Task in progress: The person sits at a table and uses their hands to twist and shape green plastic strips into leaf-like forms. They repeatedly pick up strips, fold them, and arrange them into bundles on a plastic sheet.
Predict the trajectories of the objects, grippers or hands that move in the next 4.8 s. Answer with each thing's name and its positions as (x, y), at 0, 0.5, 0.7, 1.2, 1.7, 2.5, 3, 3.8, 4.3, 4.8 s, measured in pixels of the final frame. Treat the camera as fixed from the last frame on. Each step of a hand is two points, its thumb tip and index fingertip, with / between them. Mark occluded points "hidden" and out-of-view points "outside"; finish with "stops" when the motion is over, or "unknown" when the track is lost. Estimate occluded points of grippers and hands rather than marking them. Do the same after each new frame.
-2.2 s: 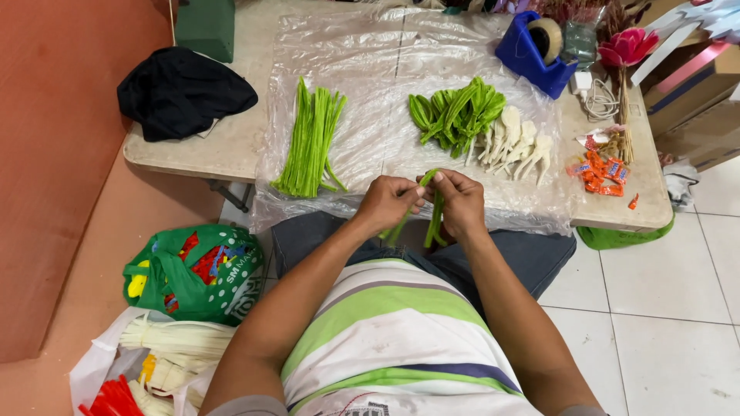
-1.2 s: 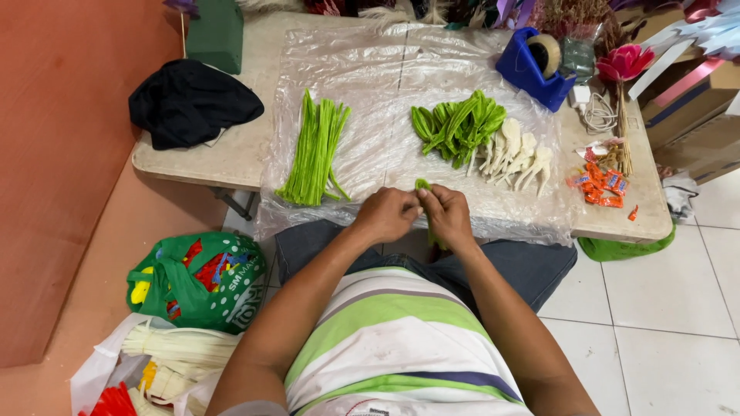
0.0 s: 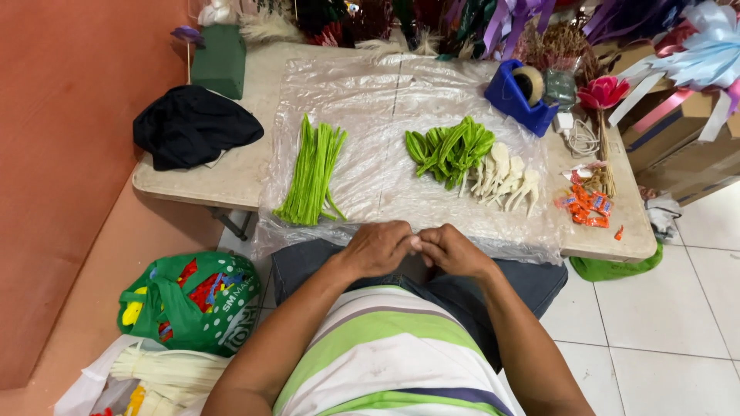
green pipe-cleaner leaf piece: (442, 257) (465, 284) (428, 256) (421, 229) (400, 219) (409, 237) (404, 237) (400, 221) (408, 211) (420, 212)
left hand: (413, 236)/(406, 244) (425, 246)/(413, 255) (410, 218)/(403, 228) (408, 220)/(409, 219) (365, 189)/(370, 191) (388, 206)/(387, 207) (379, 197)/(379, 197) (390, 203)/(389, 203) (417, 218)/(414, 223) (414, 220)/(414, 225)
right hand: (413, 243)/(424, 259) (416, 256)/(435, 277) (413, 240)/(406, 241) (417, 215)/(416, 211) (424, 234)/(422, 227) (439, 223)/(439, 219) (438, 232)/(438, 229) (415, 231)/(409, 229) (418, 224)/(413, 219) (425, 221)/(434, 205)

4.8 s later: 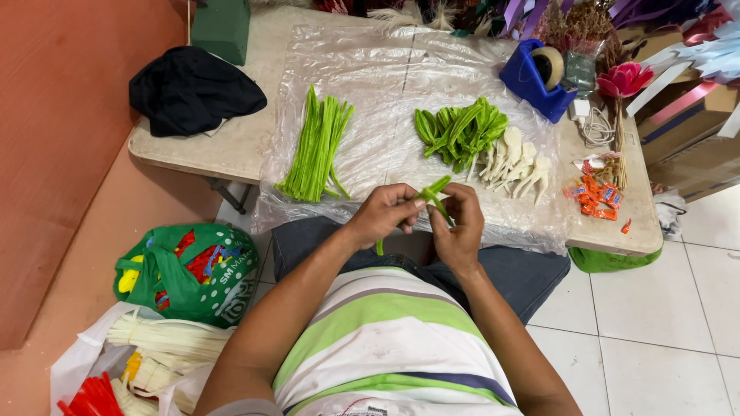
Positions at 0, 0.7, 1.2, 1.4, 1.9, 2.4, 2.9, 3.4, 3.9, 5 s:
green pipe-cleaner leaf piece: (429, 194) (427, 208) (437, 209) (433, 188) (455, 195) (452, 195) (453, 195) (445, 202) (432, 197) (421, 200)
left hand: (423, 202)/(422, 208) (403, 232)/(401, 213) (422, 214)/(424, 215) (418, 200)/(419, 200) (430, 213)/(432, 214) (428, 203)/(429, 204) (425, 211)/(427, 212) (426, 210)/(433, 210) (413, 204)/(420, 204) (418, 207)/(423, 209)
right hand: (434, 204)/(445, 188) (473, 193)/(454, 186) (465, 190)/(445, 185) (459, 197)/(478, 175) (452, 191)/(444, 197) (450, 193)/(437, 211) (445, 203)/(447, 210) (445, 204)/(445, 208) (439, 210)/(439, 209) (428, 209)/(423, 204)

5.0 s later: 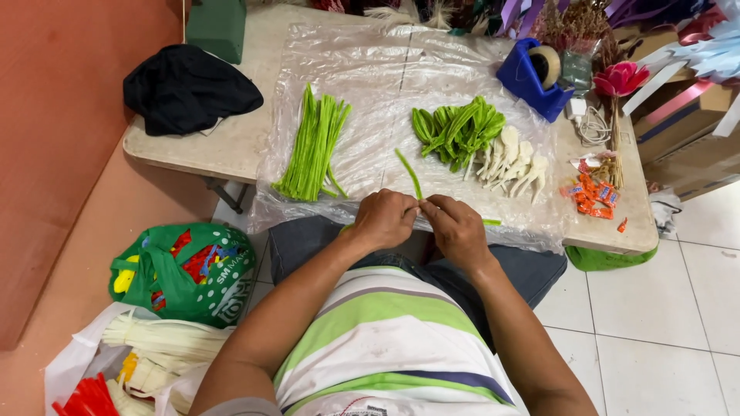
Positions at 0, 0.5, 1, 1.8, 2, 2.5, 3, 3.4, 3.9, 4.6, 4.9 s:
green pipe-cleaner leaf piece: (419, 199) (420, 209) (427, 208) (426, 204) (425, 204) (417, 218) (418, 212) (414, 219) (422, 206) (415, 224) (420, 226)
left hand: (416, 206)/(421, 208) (417, 210)/(422, 212) (415, 206)/(423, 205) (415, 201)/(419, 200) (420, 204)/(424, 209) (416, 200)/(417, 207) (419, 206)/(421, 209) (423, 208)/(423, 213) (419, 206)/(422, 209) (410, 188)/(411, 191) (416, 192)/(423, 189)
right hand: (426, 208)/(421, 203) (424, 207)/(423, 208) (423, 208)/(420, 213) (433, 200)/(427, 205) (436, 195)/(427, 198) (428, 199)/(427, 197) (422, 197)/(420, 198) (428, 193)/(428, 191) (422, 192)/(413, 195) stops

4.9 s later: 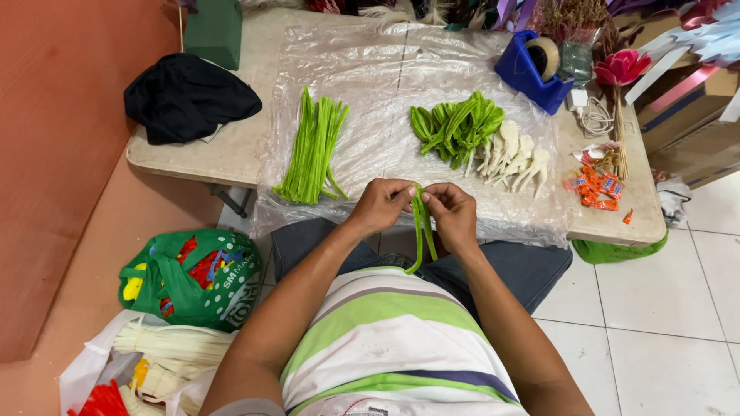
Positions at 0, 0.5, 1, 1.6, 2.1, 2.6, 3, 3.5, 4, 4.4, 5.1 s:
green pipe-cleaner leaf piece: (420, 223) (412, 223) (409, 214) (404, 213) (403, 211) (407, 212) (404, 210) (414, 200) (408, 201) stops
left hand: (415, 189)/(422, 186) (411, 183)/(414, 185) (406, 179)/(407, 180) (401, 178)/(403, 179) (402, 173)/(405, 172) (404, 172)/(407, 172) (401, 169)/(404, 171) (407, 175)/(410, 175) (406, 169)/(411, 168) stops
right hand: (422, 194)/(425, 189) (421, 195)/(420, 195) (410, 200)/(410, 197) (414, 199)/(405, 205) (410, 202)/(401, 215) (407, 202)/(402, 213) (407, 205)/(400, 214) (415, 205)/(404, 213) (408, 204)/(398, 213) (406, 208)/(398, 219) (403, 210)/(395, 218)

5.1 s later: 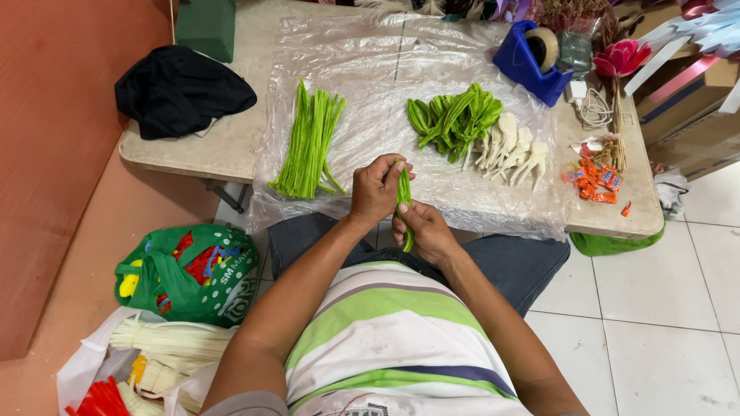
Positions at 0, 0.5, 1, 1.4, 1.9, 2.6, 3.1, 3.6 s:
green pipe-cleaner leaf piece: (404, 199) (404, 179) (403, 175) (404, 187) (407, 185) (403, 177) hidden hidden
left hand: (402, 161)/(406, 162) (416, 177)/(412, 182) (429, 195)/(428, 190) (413, 164)/(417, 166) (409, 163)/(412, 172) (418, 185)/(411, 214) (413, 209)/(410, 212) (403, 217)/(402, 226)
right hand: (401, 204)/(393, 213) (407, 200)/(398, 210) (410, 204)/(405, 215) (410, 204)/(401, 218) (411, 204)/(402, 216) (414, 202)/(407, 214) (413, 212)/(417, 226) (416, 217)/(418, 231)

